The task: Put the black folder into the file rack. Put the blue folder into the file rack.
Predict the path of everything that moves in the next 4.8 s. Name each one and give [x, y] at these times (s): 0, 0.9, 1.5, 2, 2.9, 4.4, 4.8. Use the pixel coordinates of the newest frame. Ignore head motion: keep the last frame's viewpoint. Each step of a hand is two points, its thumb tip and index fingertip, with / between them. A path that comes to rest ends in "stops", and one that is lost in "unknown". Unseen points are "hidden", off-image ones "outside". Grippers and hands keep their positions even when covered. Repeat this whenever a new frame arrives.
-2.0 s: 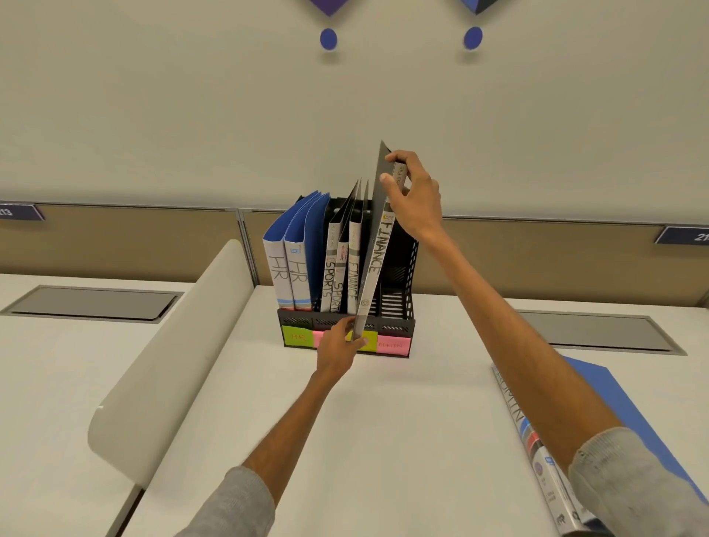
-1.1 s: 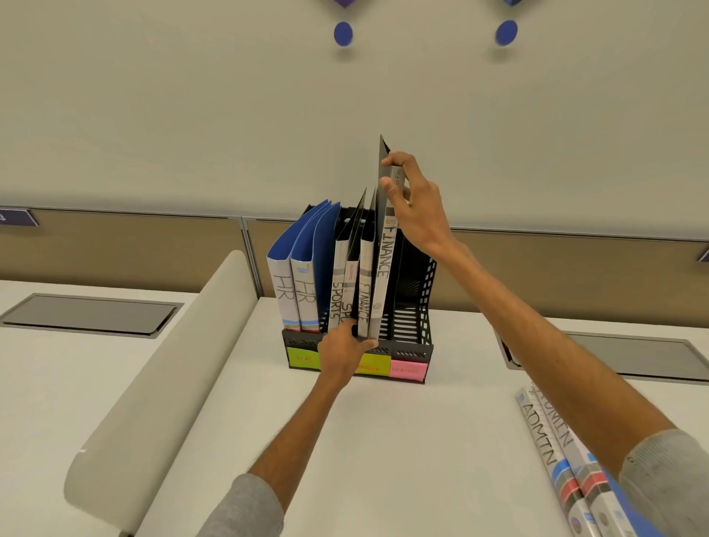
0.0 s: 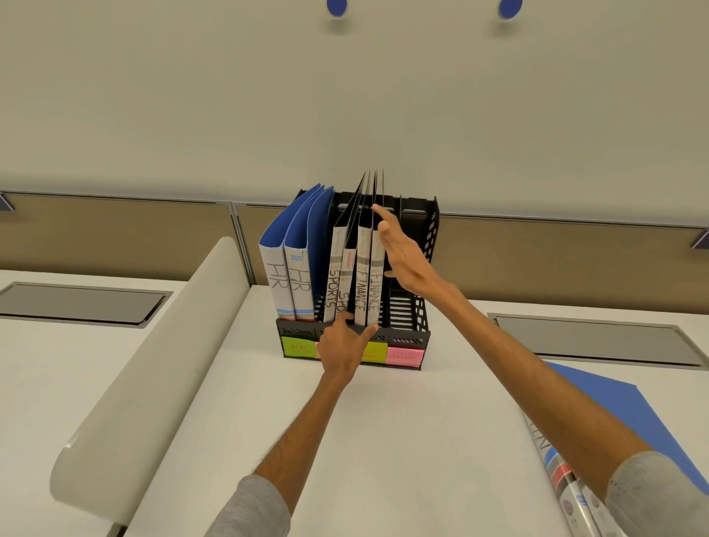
blue ADMIN folder: [620, 426] [620, 426] [637, 474] [631, 475] [562, 421] [424, 260] [424, 273]
left hand: [377, 322]/[351, 318] [491, 381]/[459, 378] [623, 457]/[553, 440] [618, 473]/[565, 453] [552, 425]/[521, 409] [430, 322]/[408, 300] [431, 363]/[407, 320]
right hand: [381, 225]/[375, 205] [548, 356]/[551, 353] [648, 445]/[657, 439] [628, 459]/[632, 450] [570, 391]/[570, 405] [438, 205]/[423, 181] [442, 200]/[422, 196]

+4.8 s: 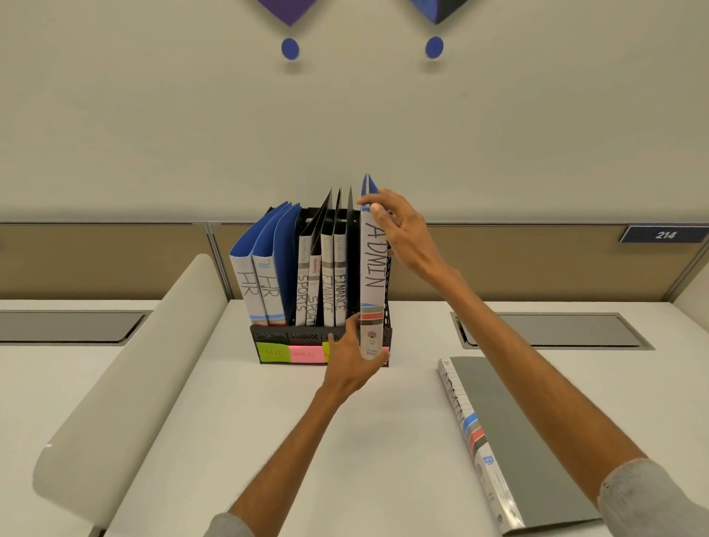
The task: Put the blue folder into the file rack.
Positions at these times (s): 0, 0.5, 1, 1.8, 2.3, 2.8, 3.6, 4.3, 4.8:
blue ADMIN folder: [373, 271] [376, 263] [370, 252] [372, 250] [370, 246] [372, 249] [373, 250] [364, 276] [362, 271]
left hand: [387, 352]/[365, 316] [373, 341]/[359, 311] [369, 322]/[358, 305] [379, 323]/[354, 317] [374, 323]/[354, 314] [380, 318]/[354, 311] [387, 319]/[352, 318] [376, 329]/[350, 313] [381, 366]/[364, 340]
right hand: [375, 206]/[359, 203] [382, 191]/[366, 193] [364, 196]/[360, 191] [362, 198]/[360, 190] [364, 187]/[356, 191] [365, 199]/[358, 203] [377, 200]/[368, 208] [364, 252]/[363, 233] [409, 292]/[408, 294]

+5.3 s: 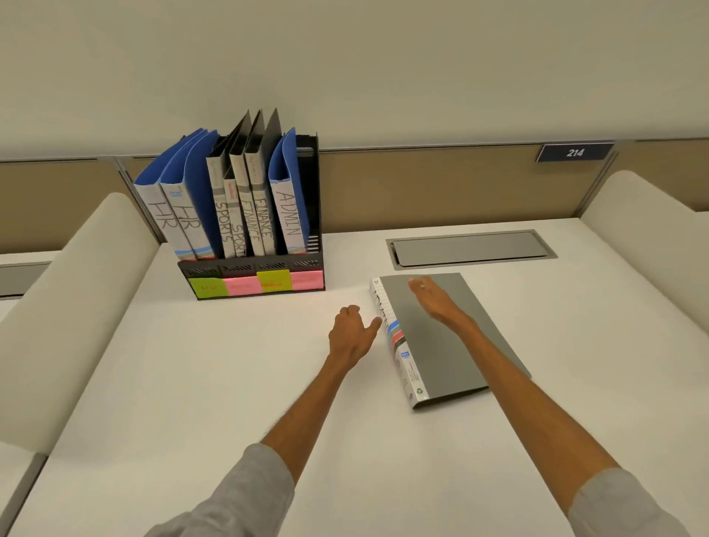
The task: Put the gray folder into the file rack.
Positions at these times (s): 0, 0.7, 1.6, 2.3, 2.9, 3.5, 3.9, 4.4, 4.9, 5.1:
gray ADMIN folder: [441, 338] [441, 337] [412, 251] [320, 175] [307, 186] [314, 185] [316, 184] [314, 171] stops
left hand: [378, 317]/[357, 310] [425, 356]/[394, 346] [426, 280]/[393, 259] [339, 240]/[302, 209] [324, 239]/[290, 210] [309, 244]/[289, 236] [314, 254]/[280, 246] [312, 248]/[279, 251] [308, 250]/[279, 247] [308, 249]/[281, 246]
right hand: [408, 279]/[413, 281] [445, 355]/[450, 336] [424, 253]/[428, 236] [307, 76]/[309, 79] [278, 103]/[302, 132] [291, 93]/[283, 96] [294, 96]/[285, 98] [301, 102]/[294, 110] [308, 103]/[306, 113] [309, 103]/[305, 113]

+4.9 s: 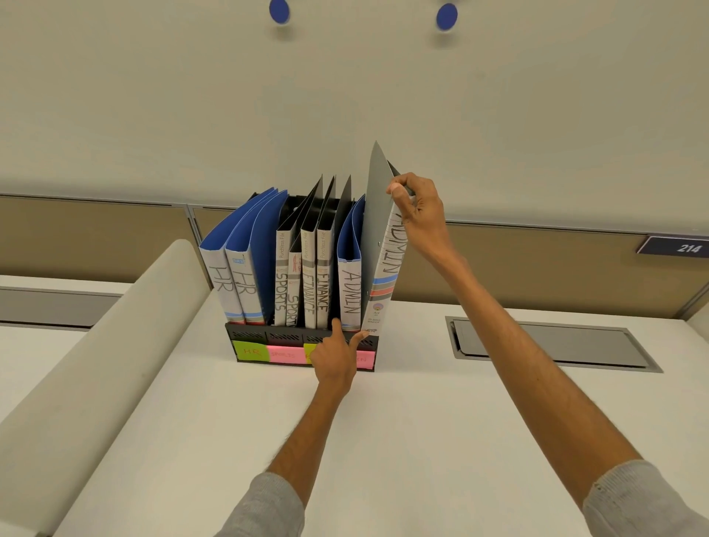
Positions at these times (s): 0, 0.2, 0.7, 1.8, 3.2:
left hand: [364, 331]/[331, 320] [363, 329]/[334, 320] [379, 335]/[329, 323] [361, 328]/[328, 322] [381, 323]/[332, 321]
right hand: [393, 186]/[389, 195] [394, 186]/[388, 195] [376, 179]/[373, 190] [416, 191]/[408, 200] [354, 186]/[345, 197]

